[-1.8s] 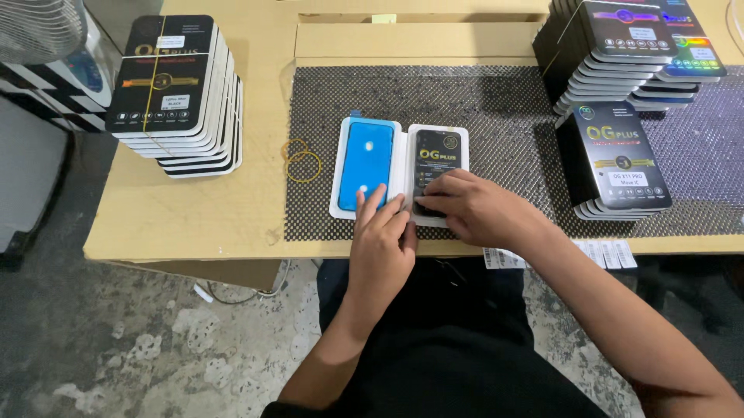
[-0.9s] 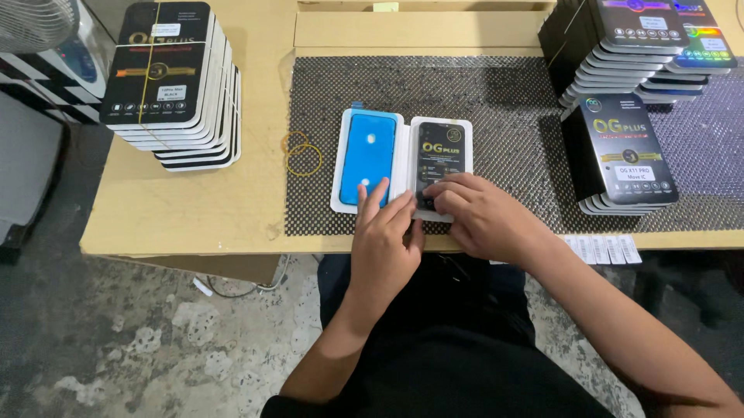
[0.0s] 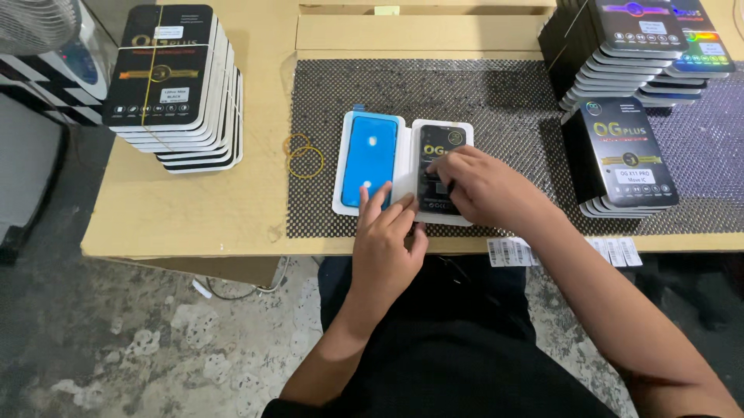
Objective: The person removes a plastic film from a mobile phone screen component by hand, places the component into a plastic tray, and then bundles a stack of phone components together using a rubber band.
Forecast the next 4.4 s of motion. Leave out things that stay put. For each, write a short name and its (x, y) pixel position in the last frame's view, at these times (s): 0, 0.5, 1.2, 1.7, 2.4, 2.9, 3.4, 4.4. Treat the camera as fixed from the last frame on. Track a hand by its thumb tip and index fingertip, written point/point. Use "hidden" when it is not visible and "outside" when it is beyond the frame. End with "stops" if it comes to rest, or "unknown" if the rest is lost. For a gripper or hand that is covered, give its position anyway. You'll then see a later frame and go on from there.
hinged black OG Plus screen box with white tray: (406, 168) (405, 168) (406, 169) (405, 168) (408, 166) (408, 167) (413, 162) (445, 168)
left hand: (420, 227)/(418, 203) (419, 227)/(419, 202) (420, 228)/(419, 203) (425, 230)/(418, 197) (441, 238)/(423, 198) (373, 201)/(352, 170) (372, 196)/(364, 170) (456, 225)/(463, 194)
right hand: (457, 184)/(449, 185) (459, 192)/(444, 187) (454, 187)/(443, 183) (466, 229)/(456, 204) (465, 231)/(456, 202) (454, 231)/(447, 194) (456, 235)/(451, 195) (479, 230)/(467, 193)

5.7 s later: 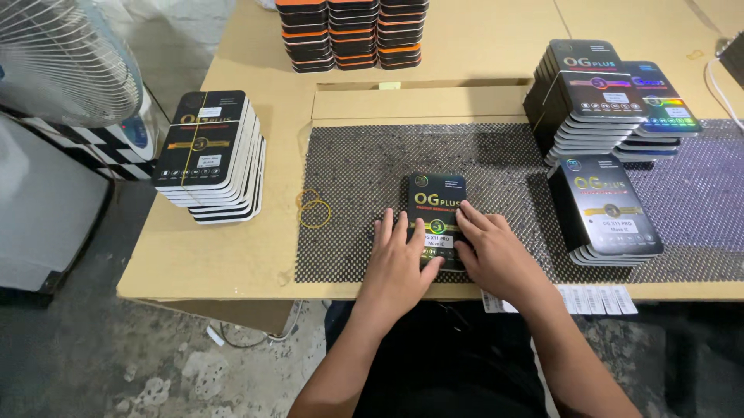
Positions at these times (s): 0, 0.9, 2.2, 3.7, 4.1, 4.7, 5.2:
hinged black OG Plus screen box with white tray: (437, 221) (550, 201) (622, 193) (454, 230) stops
stack of black OG Plus boxes with blue tabs: (604, 210) (604, 210) (604, 207) (451, 205) stops
left hand: (441, 259)/(420, 222) (546, 270)/(535, 200) (624, 214)/(567, 202) (430, 255)/(399, 189) (447, 247)/(405, 190) (451, 238)/(395, 182) (459, 246)/(404, 188)
right hand: (458, 246)/(456, 213) (525, 254)/(558, 188) (632, 204)/(644, 186) (453, 247)/(477, 196) (457, 246)/(461, 207) (465, 244)/(463, 205) (465, 247)/(464, 202)

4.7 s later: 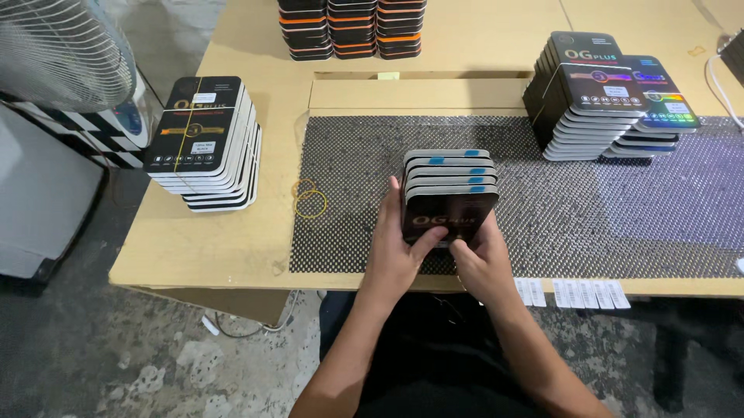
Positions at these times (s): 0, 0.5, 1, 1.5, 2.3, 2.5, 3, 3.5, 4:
hinged black OG Plus screen box with white tray: (449, 218) (448, 224) (441, 233) (405, 265) (395, 256) (417, 253) (447, 224) (448, 226) hidden
stack of black OG Plus boxes with blue tabs: (449, 195) (448, 198) (432, 208) (385, 241) (377, 229) (401, 227) (442, 200) (445, 204) (430, 219)
yellow rubber bands: (309, 202) (309, 202) (309, 202) (309, 202) (314, 179) (330, 161) (495, 153) (542, 155) (413, 213)
left hand: (446, 231)/(391, 175) (455, 240)/(400, 181) (437, 249)/(386, 198) (406, 280)/(345, 227) (395, 267)/(341, 219) (418, 267)/(369, 215) (447, 236)/(408, 192) (452, 238)/(412, 194) (443, 246)/(412, 199)
right hand: (460, 239)/(460, 199) (460, 241)/(461, 196) (463, 245)/(440, 200) (318, 199)/(307, 189) (312, 190)/(303, 181) (334, 172)/(326, 151) (496, 152)/(501, 137) (567, 147)/(547, 177) (413, 246)/(403, 187)

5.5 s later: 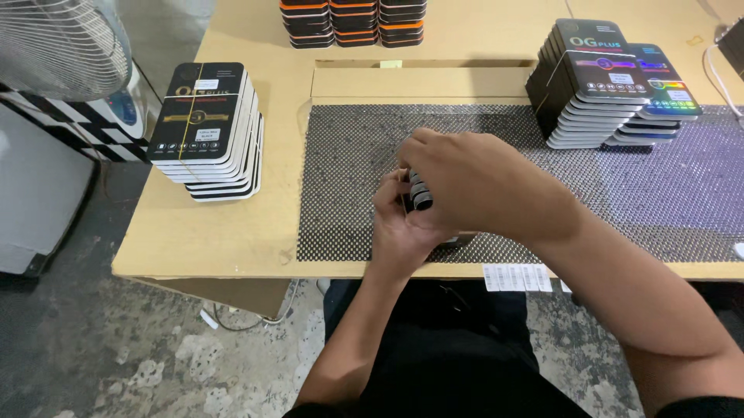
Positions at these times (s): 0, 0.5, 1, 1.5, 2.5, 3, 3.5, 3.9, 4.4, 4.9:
stack of black OG Plus boxes with blue tabs: (436, 200) (441, 197) (448, 196) (453, 192) stops
yellow rubber bands: (403, 192) (410, 189) (431, 216) (440, 215) (439, 226) (456, 228) stops
left hand: (461, 225)/(414, 179) (468, 221)/(413, 178) (470, 221)/(416, 180) (465, 218)/(418, 179) (442, 235)/(398, 224) (454, 229)/(390, 155) (446, 216)/(399, 152) (445, 205)/(440, 161) (431, 209)/(400, 149) (435, 209)/(395, 152)
right hand: (421, 210)/(419, 175) (447, 207)/(409, 163) (460, 217)/(437, 163) (477, 216)/(461, 157) (467, 223)/(483, 166) (517, 200)/(472, 154) (495, 216)/(476, 175) (488, 218)/(481, 162) (480, 202)/(498, 152) (488, 201)/(498, 153)

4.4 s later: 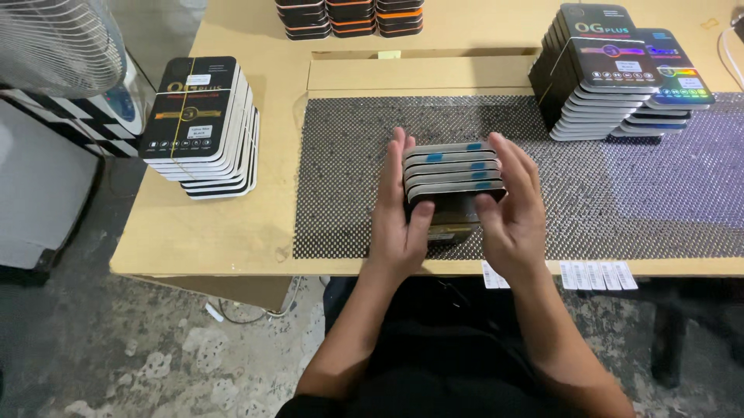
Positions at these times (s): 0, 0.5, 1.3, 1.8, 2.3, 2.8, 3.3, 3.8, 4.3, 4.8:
hinged black OG Plus screen box with white tray: (453, 212) (456, 211) (451, 212) (450, 213) (445, 218) (488, 195) (583, 181) (660, 183) (673, 172) (683, 173)
stack of black OG Plus boxes with blue tabs: (452, 189) (454, 186) (450, 186) (448, 188) (449, 196) (491, 182) (584, 180) (661, 185) (679, 173) (685, 177)
yellow rubber bands: (451, 229) (453, 227) (448, 227) (451, 227) (448, 236) (490, 211) (583, 180) (659, 178) (671, 165) (680, 170)
left hand: (428, 203)/(395, 141) (433, 203)/(391, 143) (433, 211)/(401, 162) (445, 222)/(408, 174) (430, 209)/(424, 173) (467, 189)/(472, 161) (567, 221)/(525, 172) (643, 236)/(621, 192) (613, 238)/(611, 214) (484, 241)/(493, 221)
right hand: (479, 195)/(498, 143) (488, 194)/(498, 143) (472, 213)/(462, 170) (455, 237)/(453, 194) (449, 255)/(514, 177) (487, 225)/(548, 150) (601, 208)/(588, 188) (679, 214)/(677, 194) (700, 197)/(707, 182) (690, 220)/outside

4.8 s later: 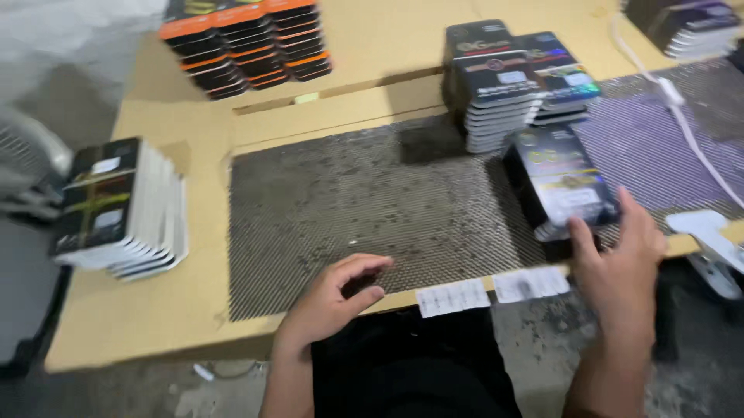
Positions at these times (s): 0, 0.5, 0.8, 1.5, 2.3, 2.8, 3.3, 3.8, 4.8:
hinged black OG Plus screen box with white tray: (563, 176) hidden hidden hidden hidden hidden (508, 193) stops
stack of black OG Plus boxes with blue tabs: (558, 183) hidden hidden hidden hidden (492, 203) stops
yellow rubber bands: (560, 174) hidden hidden hidden hidden hidden (504, 189) stops
cross-banded bundle of black and white OG Plus boxes: (105, 203) (105, 203) (105, 203) (163, 179) (169, 208) (257, 180) (361, 214) (366, 221) (380, 256)
banded bundle of black and white OG Plus boxes: (149, 261) (149, 261) (149, 261) (192, 249) (197, 280) (168, 243) stops
left hand: (382, 287)/(394, 262) (242, 263)/(244, 251) (157, 243)/(122, 239) (71, 250)/(61, 239) (86, 285)/(65, 268) (214, 272)/(175, 254) (314, 231)/(304, 204) (333, 241)/(313, 210) (320, 244)/(352, 251)
right hand: (575, 222)/(621, 189) (318, 325)/(309, 286) (183, 272)/(208, 224) (90, 224)/(153, 202) (84, 267)/(127, 236) (242, 255)/(245, 193) (366, 280)/(381, 204) (362, 275)/(376, 208) (364, 248)/(384, 235)

